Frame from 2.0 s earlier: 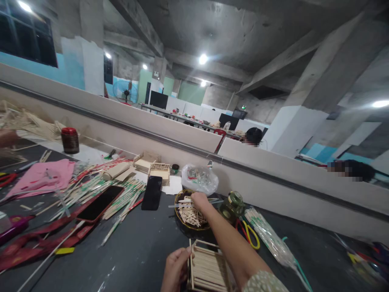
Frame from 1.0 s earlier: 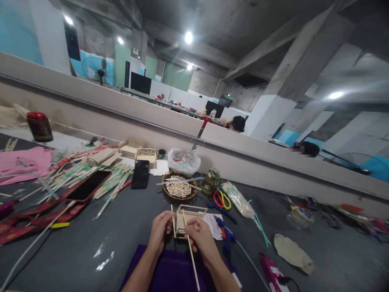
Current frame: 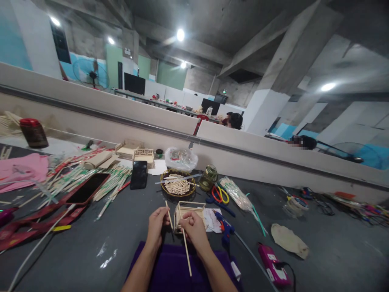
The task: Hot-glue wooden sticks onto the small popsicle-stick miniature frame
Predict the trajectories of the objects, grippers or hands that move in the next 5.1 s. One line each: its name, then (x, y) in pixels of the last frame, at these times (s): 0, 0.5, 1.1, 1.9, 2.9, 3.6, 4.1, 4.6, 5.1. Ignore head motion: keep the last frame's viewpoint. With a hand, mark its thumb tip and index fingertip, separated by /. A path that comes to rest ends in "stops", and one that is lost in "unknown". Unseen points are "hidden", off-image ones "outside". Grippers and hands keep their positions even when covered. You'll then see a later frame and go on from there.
long wooden stick: (185, 242) (187, 247) (183, 249) (181, 241) (179, 242) (179, 243) (180, 242) (181, 243) (192, 228)
short wooden stick: (169, 215) (170, 179) hidden hidden hidden hidden hidden hidden hidden
left hand: (169, 207)/(170, 211) (173, 181)/(170, 186) (185, 211)/(180, 219) (185, 206)/(182, 214) (184, 207)/(181, 214) (184, 207)/(181, 214) (183, 206)/(181, 214) (184, 207)/(181, 214) (189, 219)/(194, 213)
right hand: (178, 218)/(184, 219) (183, 220)/(186, 223) (183, 229)/(180, 237) (184, 229)/(179, 235) (181, 224)/(176, 226) (180, 223)/(177, 222) (181, 222)/(179, 223) (181, 220)/(181, 225) (194, 229)/(191, 237)

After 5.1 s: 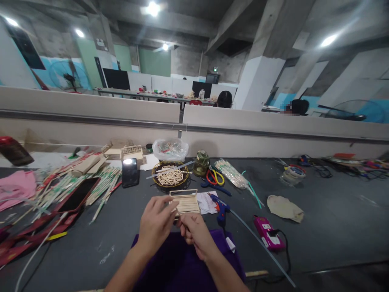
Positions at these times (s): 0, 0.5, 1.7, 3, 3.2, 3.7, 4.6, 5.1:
long wooden stick: (178, 217) hidden (205, 225) (202, 256) (207, 231) (202, 219) (202, 213) (200, 212)
left hand: (174, 210)/(179, 204) (181, 225)/(187, 230) (203, 205)/(203, 207) (190, 225)/(193, 229) (165, 213)/(166, 204) (158, 204)/(169, 201) (174, 227)/(171, 213) (172, 227)/(171, 216)
right hand: (180, 218)/(178, 226) (187, 228)/(185, 239) (205, 225)/(203, 224) (198, 249)/(200, 251) (200, 239)/(202, 244) (201, 220)/(198, 217) (205, 224)/(201, 219) (206, 221)/(200, 214)

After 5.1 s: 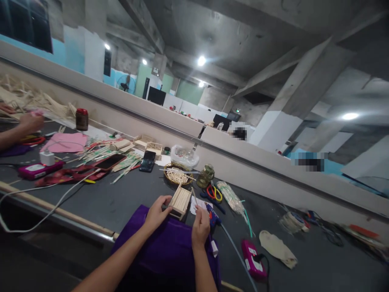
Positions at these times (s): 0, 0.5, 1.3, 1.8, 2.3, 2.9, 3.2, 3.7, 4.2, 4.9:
miniature wooden stick frame: (181, 201) (181, 200) (181, 201) (181, 200) (181, 200) (181, 200) (181, 201) (182, 201) (179, 195) (177, 190)
long wooden stick: (196, 204) (190, 209) (184, 209) (184, 214) (204, 190) (202, 183) (203, 185) (203, 184) (205, 193) (196, 192)
left hand: (170, 208)/(172, 200) (175, 205)/(175, 202) (175, 207)/(177, 203) (176, 206)/(176, 205) (176, 206)/(176, 204) (177, 204)/(175, 205) (176, 205)/(176, 205) (175, 205)/(175, 204) (166, 194)/(165, 190) (176, 202)/(181, 193)
right hand: (199, 211)/(196, 206) (198, 214)/(195, 210) (191, 210)/(187, 207) (189, 208)/(188, 208) (199, 193)/(198, 194) (194, 187)/(193, 190) (195, 188)/(193, 191) (195, 188)/(194, 192) (197, 200)/(197, 195) (190, 201)/(190, 194)

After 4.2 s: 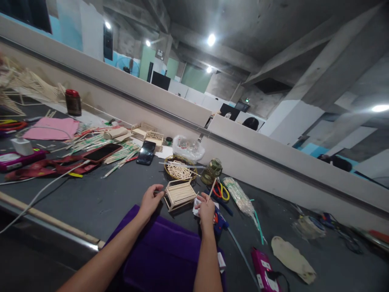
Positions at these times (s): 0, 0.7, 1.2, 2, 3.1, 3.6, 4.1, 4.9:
miniature wooden stick frame: (180, 195) (178, 189) (171, 187) stops
long wooden stick: (211, 191) (199, 191) (192, 201) (184, 198) (187, 203) (187, 204) (188, 212) (186, 206)
left hand: (164, 193)/(163, 188) (176, 205)/(182, 194) (177, 202)/(187, 195) (185, 200)/(188, 201) (184, 195)/(182, 201) (184, 200)/(181, 207) (183, 198)/(180, 207) (183, 197)/(178, 208)
right hand: (201, 200)/(201, 193) (193, 202)/(193, 193) (194, 210)/(192, 201) (187, 206)/(183, 202) (185, 201)/(183, 201) (187, 208)/(183, 211) (186, 206)/(182, 205) (186, 205)/(181, 208)

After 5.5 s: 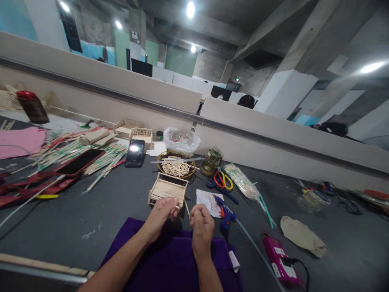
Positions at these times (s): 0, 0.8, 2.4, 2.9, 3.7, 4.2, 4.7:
long wooden stick: (188, 210) (187, 245) stops
blue hot glue gun: (226, 214) hidden (232, 210) (229, 212) (229, 212) (225, 212) (239, 213)
left hand: (180, 198)/(176, 215) (172, 194)/(171, 193) (184, 211)/(185, 212) (183, 209)/(184, 212) (181, 208)/(179, 217) (201, 234)/(200, 236) (198, 232)/(196, 235)

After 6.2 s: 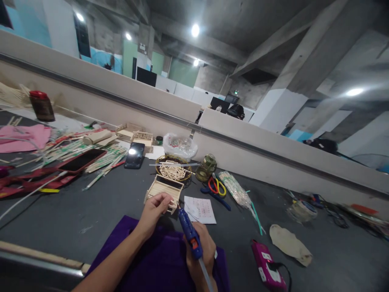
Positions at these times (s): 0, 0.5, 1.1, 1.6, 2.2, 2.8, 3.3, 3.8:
right hand: (189, 237)/(188, 228) (188, 236)/(187, 237) (188, 236)/(187, 239) (188, 237)/(187, 239) (187, 237)/(187, 241) (187, 238)/(186, 239) (187, 238)/(185, 237) (188, 236)/(187, 230)

